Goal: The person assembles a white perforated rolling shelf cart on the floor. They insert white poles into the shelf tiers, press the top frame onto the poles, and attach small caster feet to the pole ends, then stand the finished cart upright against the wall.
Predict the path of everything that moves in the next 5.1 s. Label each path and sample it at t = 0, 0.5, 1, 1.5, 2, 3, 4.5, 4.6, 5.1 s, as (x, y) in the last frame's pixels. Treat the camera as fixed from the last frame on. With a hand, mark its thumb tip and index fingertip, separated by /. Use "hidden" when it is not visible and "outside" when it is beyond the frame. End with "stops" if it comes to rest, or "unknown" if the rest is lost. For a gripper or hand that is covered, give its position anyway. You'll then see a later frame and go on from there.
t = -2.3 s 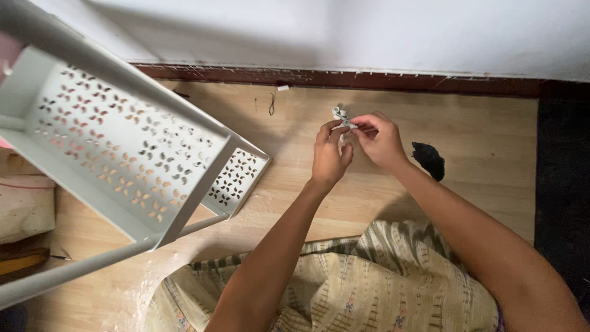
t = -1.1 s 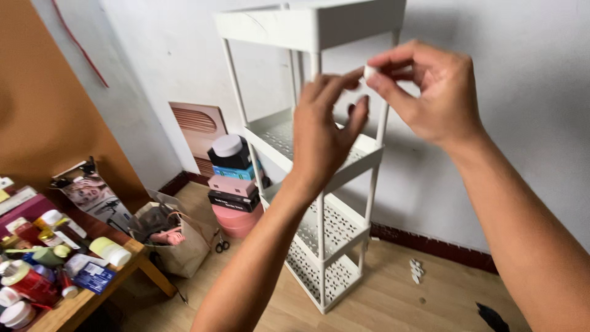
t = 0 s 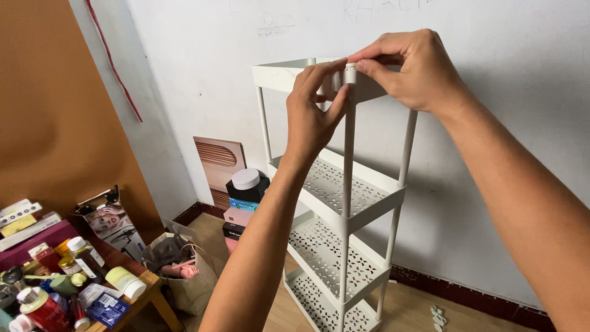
white four-tier shelf cart: (336, 194) (336, 194) (336, 194) (336, 194) (336, 194) (338, 221) (311, 218) stops
left hand: (350, 87)/(346, 59) (357, 100)/(348, 62) (356, 99)/(350, 62) (357, 97)/(348, 62) (358, 97)/(345, 66) (299, 196)/(302, 201) outside/(430, 331) outside outside/(444, 331)
right hand: (361, 64)/(355, 61) (350, 85)/(357, 64) (352, 84)/(358, 67) (354, 80)/(363, 71) (352, 78)/(362, 72) (380, 187)/(373, 196) (444, 316)/(442, 313) (453, 328)/(449, 324) outside/(451, 330)

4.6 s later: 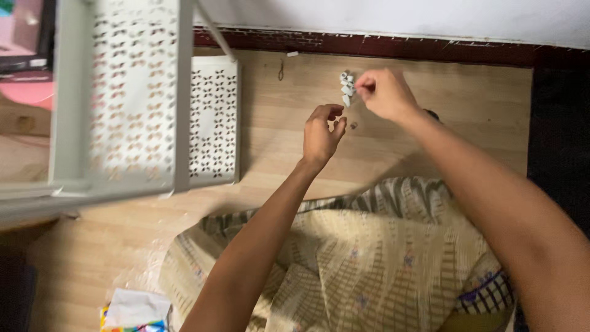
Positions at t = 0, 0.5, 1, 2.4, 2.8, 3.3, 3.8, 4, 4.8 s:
cluster of white plastic caps: (347, 88) (351, 81) (349, 87) (318, 208) stops
left hand: (344, 117)/(341, 104) (355, 104)/(352, 87) (353, 106)/(352, 91) unknown

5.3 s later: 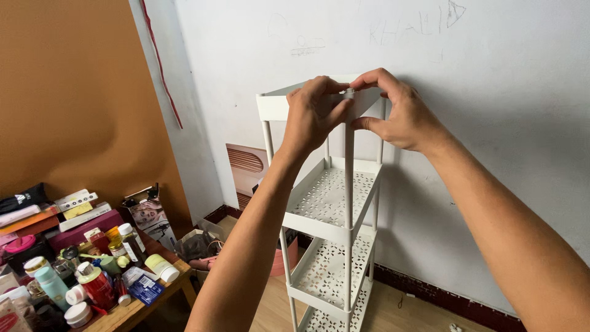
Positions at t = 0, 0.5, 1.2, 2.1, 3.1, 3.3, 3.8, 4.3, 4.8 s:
white four-tier shelf cart: (332, 207) (332, 207) (332, 207) (346, 220) (336, 200) (336, 203) (322, 287) stops
small white end cap: (349, 92) (349, 93) (351, 93) (265, 85) stops
cluster of white plastic caps: (455, 328) (455, 328) (455, 328) (455, 328) (455, 328) (455, 328) (455, 328) (455, 328) outside
left hand: (349, 102)/(341, 91) (348, 96)/(337, 101) (358, 105)/(340, 97) (264, 103)/(263, 93) (334, 226)/(336, 221) (334, 225)/(330, 224) (400, 292)/(395, 278) outside outside
right hand: (352, 128)/(355, 90) (350, 126)/(354, 92) (356, 128)/(361, 91) (442, 120)/(432, 138) (322, 146)/(321, 154) (324, 155)/(319, 153) (410, 214)/(405, 218) (457, 305)/(456, 306) outside

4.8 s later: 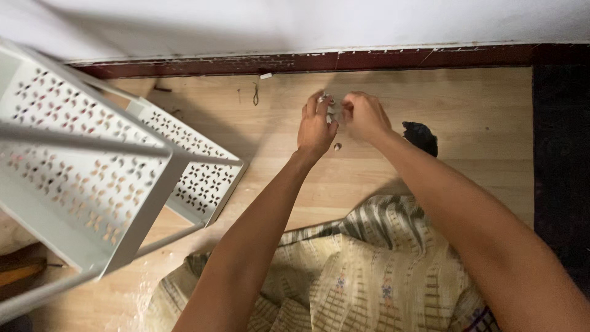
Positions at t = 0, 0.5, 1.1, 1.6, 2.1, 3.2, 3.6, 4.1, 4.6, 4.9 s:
small white end cap: hidden hidden hidden (323, 92) (255, 82) hidden hidden hidden hidden hidden
left hand: (333, 121)/(329, 95) (328, 125)/(324, 97) (329, 124)/(329, 99) (321, 120)/(321, 94) (259, 84)/(254, 73) unknown
right hand: (346, 110)/(342, 104) (330, 101)/(329, 96) (331, 104)/(329, 101) (320, 96)/(324, 86) (265, 79)/(266, 70) unknown

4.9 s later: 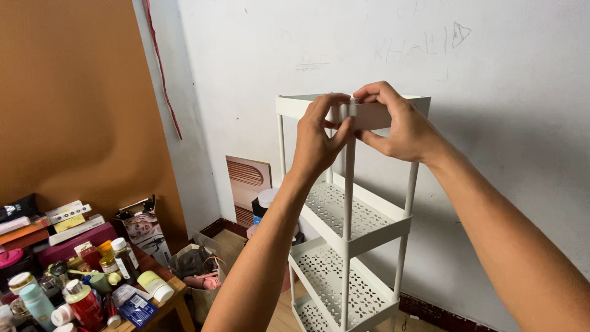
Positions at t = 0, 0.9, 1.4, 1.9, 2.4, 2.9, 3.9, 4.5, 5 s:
white four-tier shelf cart: (345, 221) (345, 221) (345, 221) (345, 221) (345, 221) (345, 221) (315, 278) (305, 255) (315, 226)
left hand: (351, 118)/(348, 98) (345, 136)/(350, 98) (344, 136)/(350, 102) (344, 136)/(350, 103) (351, 142)/(346, 102) (436, 250)/(437, 232) outside (331, 329)/(333, 327) (311, 308)/(318, 307)
right hand: (357, 133)/(356, 99) (353, 138)/(355, 102) (354, 137)/(355, 104) (353, 137)/(354, 104) (375, 146)/(377, 113) (435, 208)/(433, 203) (377, 298)/(368, 306) (356, 316)/(350, 310) (335, 315)/(331, 309)

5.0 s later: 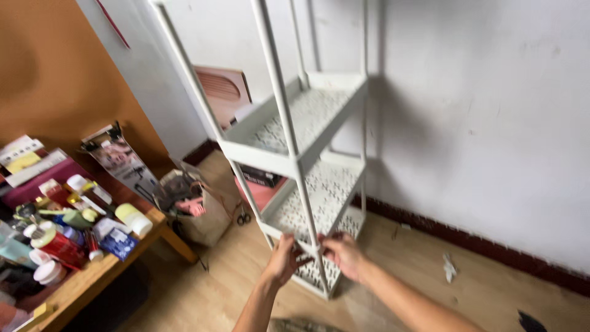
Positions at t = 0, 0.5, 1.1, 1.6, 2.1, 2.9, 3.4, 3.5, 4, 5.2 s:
white four-tier shelf cart: (300, 143) (335, 125) (322, 126) (319, 214) stops
small white end cap: hidden hidden hidden hidden hidden (450, 270) (451, 272) (451, 269) (438, 246) outside
left hand: (293, 232)/(302, 229) (296, 216)/(303, 217) (289, 216)/(294, 210) (313, 257)/(309, 255) (414, 297)/(413, 292) (443, 278)/(447, 266) (439, 281)/(446, 269) (440, 277)/(446, 266) (426, 256)/(429, 247) outside
right hand: (319, 238)/(316, 232) (314, 229)/(309, 225) (309, 230)/(306, 232) (336, 243)/(338, 247) (460, 273)/(458, 273) (447, 274)/(454, 269) (448, 272)/(451, 271) (449, 269)/(452, 268) (439, 251)/(442, 244) outside

